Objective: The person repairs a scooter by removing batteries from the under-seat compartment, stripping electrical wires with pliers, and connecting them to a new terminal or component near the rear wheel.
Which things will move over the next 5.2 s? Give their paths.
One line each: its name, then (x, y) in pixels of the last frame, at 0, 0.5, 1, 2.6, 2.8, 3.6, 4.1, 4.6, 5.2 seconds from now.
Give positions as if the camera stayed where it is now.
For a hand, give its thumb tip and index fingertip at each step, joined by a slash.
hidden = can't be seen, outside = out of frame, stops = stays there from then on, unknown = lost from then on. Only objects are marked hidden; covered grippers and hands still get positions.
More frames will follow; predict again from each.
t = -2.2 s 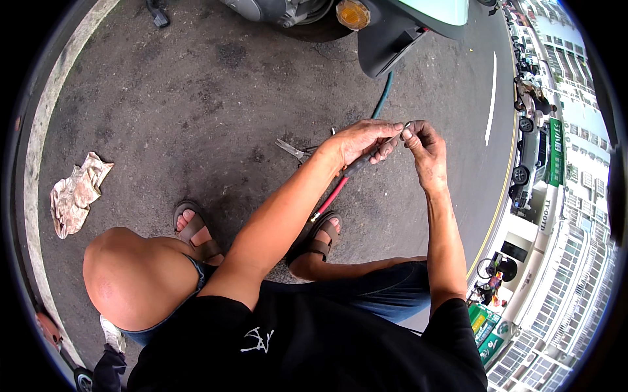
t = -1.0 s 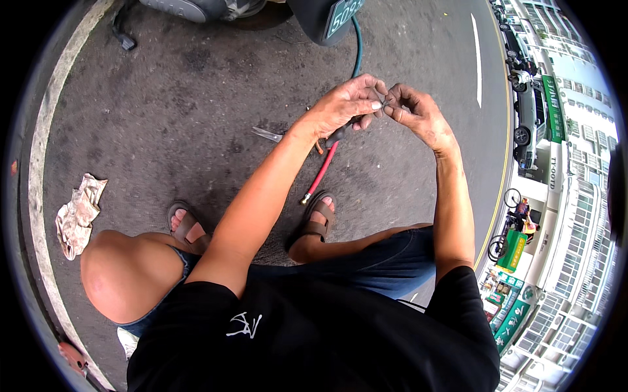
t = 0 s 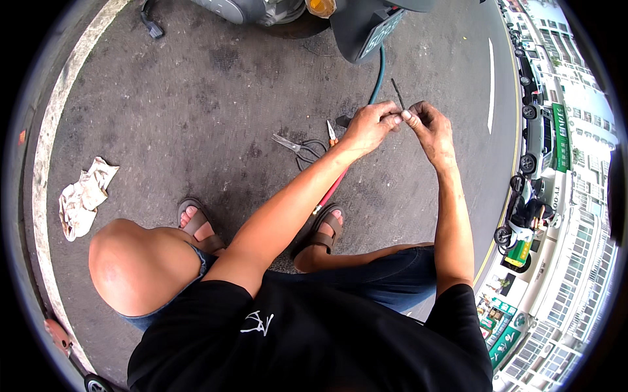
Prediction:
T-handle tire plug tool: (345, 122) (343, 130) (357, 144) (339, 125) (330, 110) (305, 113) (312, 115) (312, 113) (331, 104)
thin black rubber plug strip: (398, 95) (386, 93) (387, 104) (329, 91) (329, 92) (298, 92) (287, 71) (274, 76) (296, 80)
left hand: (401, 118)/(399, 120) (397, 115)/(394, 118) (380, 109)/(382, 113) (329, 105)/(326, 101) (326, 105)/(322, 100) (292, 99)/(289, 100) (285, 76)/(293, 80) (267, 67)/(275, 67) (297, 66)/(301, 73)
right hand: (404, 114)/(413, 113) (400, 111)/(408, 119) (386, 104)/(393, 114) (335, 100)/(337, 115) (331, 102)/(329, 110) (300, 106)/(302, 118) (297, 111)/(301, 100) (292, 105)/(297, 99) (315, 91)/(316, 94)

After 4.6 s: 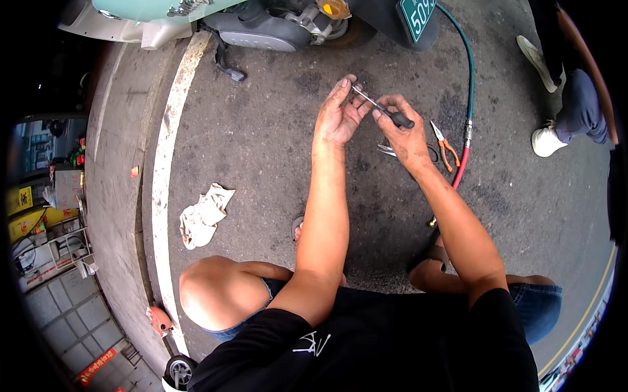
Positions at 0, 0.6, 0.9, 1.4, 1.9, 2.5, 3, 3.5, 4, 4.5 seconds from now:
T-handle tire plug tool: (394, 117) (411, 102) (410, 116) (444, 66) stops
thin black rubber plug strip: (353, 88) (374, 86) (382, 86) hidden hidden hidden hidden hidden hidden hidden
orange-handled pliers: (444, 147) (444, 147) (444, 147) (448, 142) (394, 88) (367, 73) (366, 71) (376, 72) (382, 90) (373, 72)
left hand: (342, 82)/(352, 79) (373, 72)/(382, 78) (387, 83)/(390, 86) (360, 40)/(344, 33) (347, 22)/(329, 11) (341, 15)/(323, 10) (333, 18)/(323, 12) (343, 22)/(332, 16) (340, 22)/(326, 15) (346, 24)/(336, 21)
right hand: (377, 113)/(383, 106) (397, 93)/(400, 96) (410, 98)/(407, 103) (436, 154)/(450, 141) (385, 76)/(375, 80) (361, 65)/(355, 78) (365, 62)/(352, 75) (374, 59)/(365, 77) (376, 80)/(369, 97) (368, 61)/(360, 80)

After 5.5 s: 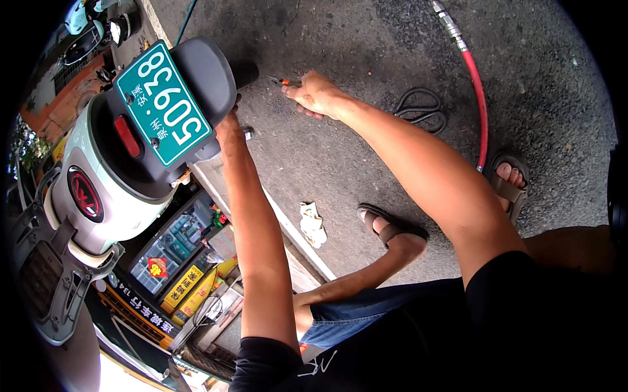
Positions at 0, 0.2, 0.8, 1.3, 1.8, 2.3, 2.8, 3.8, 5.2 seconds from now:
T-handle tire plug tool: outside outside outside outside (302, 14) (271, 71) (273, 85) (272, 86) (329, 66)
orange-handled pliers: (291, 86) (292, 84) (357, 32) (311, 90) stops
scooter rear wheel: (242, 75) (241, 77) hidden hidden (253, 69) (243, 74) (241, 78) (241, 82) (233, 98)
left hand: (223, 83)/(221, 83) (221, 87)/(220, 84) (226, 94)/(228, 94) (230, 93)/(214, 91) (227, 86)/(225, 83) (216, 85)/(216, 84) (213, 86)/(214, 86) (212, 90)/(217, 89) (227, 78)/(225, 74)
right hand: (280, 91)/(300, 106) (286, 91)/(306, 104) (339, 32)/(336, 39) (311, 46)/(330, 39) outside (262, 85)/(265, 71) (266, 93)/(271, 82) (268, 94)/(269, 81) (307, 74)/(308, 64)

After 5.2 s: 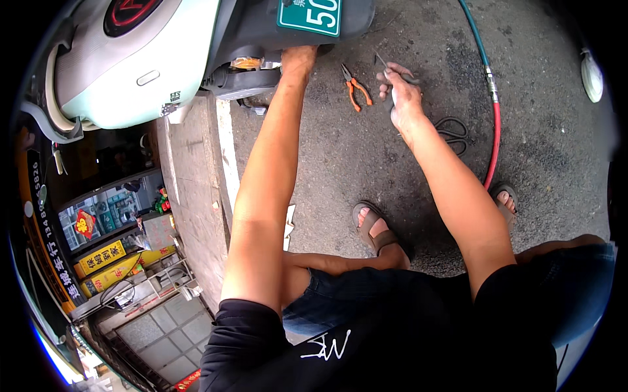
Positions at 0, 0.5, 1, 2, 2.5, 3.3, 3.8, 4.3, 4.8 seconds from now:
T-handle tire plug tool: (400, 76) (331, 80) (402, 60) (455, 91) stops
black-handled scissors: (448, 136) (448, 136) (448, 136) (443, 144) (424, 160) (402, 164) (404, 156) (412, 152) (372, 107)
scooter rear wheel: (316, 51) (288, 46) (288, 46) (288, 46) (286, 44) (286, 43) (279, 48) (284, 39) (273, 44)
left hand: (317, 35)/(308, 34) (320, 136)/(327, 132) (331, 131)/(339, 126) (304, 67)/(314, 65) (317, 47)/(333, 40) (309, 50)/(320, 44) (312, 57)/(329, 53) (319, 42)/(343, 39) (324, 36)/(344, 31)
right hand: (387, 71)/(388, 65) (325, 93)/(320, 78) (386, 72)/(391, 57) (449, 150)/(447, 135) (425, 140)/(435, 142) (409, 141)/(401, 146) (412, 133)/(403, 143) (428, 134)/(412, 144) (394, 74)/(379, 91)

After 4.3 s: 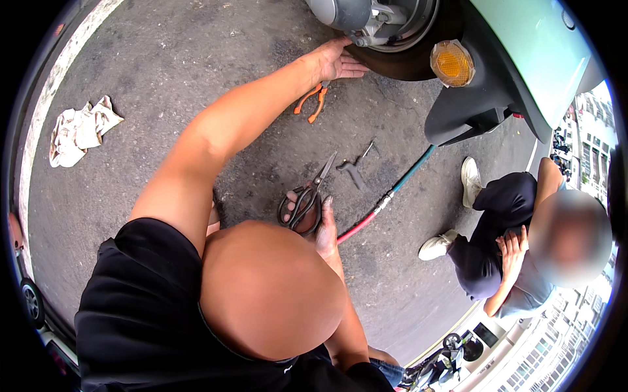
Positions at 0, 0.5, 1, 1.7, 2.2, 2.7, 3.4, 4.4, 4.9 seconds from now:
black-handled scissors: (307, 198) (348, 165) (374, 115) (314, 57) (300, 209) stops
scooter rear wheel: (407, 41) (407, 32) (406, 29) (408, 22) (413, 24) (408, 17) (403, 27) (410, 56) (411, 35)
left hand: (354, 38)/(357, 56) (374, 50)/(373, 61) (357, 39)/(363, 48) (364, 53)/(373, 64) (389, 44)/(387, 52) (389, 39)/(380, 41) (384, 50)/(382, 55) (383, 50)/(391, 64) (379, 43)/(383, 50)
right hand: (331, 198)/(305, 186) (392, 166)/(359, 148) (396, 112)/(393, 96) (349, 44)/(335, 45) (335, 184)/(343, 173) (414, 64)/(422, 72) (377, 109)/(382, 106) (314, 226)/(319, 219) (299, 261)/(299, 254)

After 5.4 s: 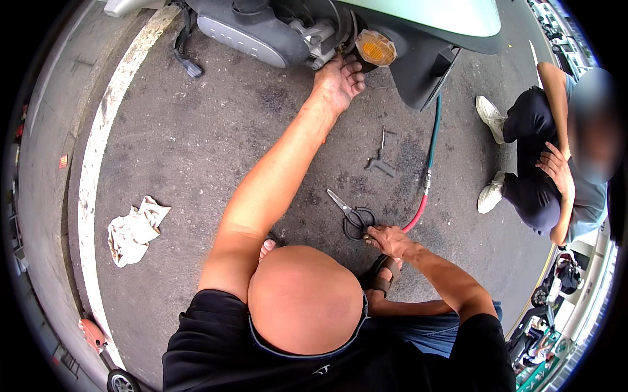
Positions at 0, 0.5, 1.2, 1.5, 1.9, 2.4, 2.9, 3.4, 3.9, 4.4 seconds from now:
red and teal air hose: (423, 203) (387, 186) (304, 209) (293, 206) (299, 181) (347, 162) (361, 163) (321, 134) (316, 116) (301, 105)
left hand: (336, 51)/(351, 57) (335, 54)/(344, 61) (345, 55)/(351, 64) (344, 55)/(353, 63) (342, 56)/(354, 65) (350, 90)/(354, 96) (306, 85)/(295, 76) (316, 64)/(318, 55) (336, 70)/(326, 64) (344, 84)/(333, 89)
right hand: (369, 240)/(368, 232) (368, 169)/(362, 174) (361, 176)/(354, 185) (354, 176)/(348, 186) (359, 159)/(349, 167) (365, 127)/(354, 130) (327, 99)/(314, 104) (325, 66)/(316, 66) (330, 69)/(332, 62) (346, 74)/(344, 68)

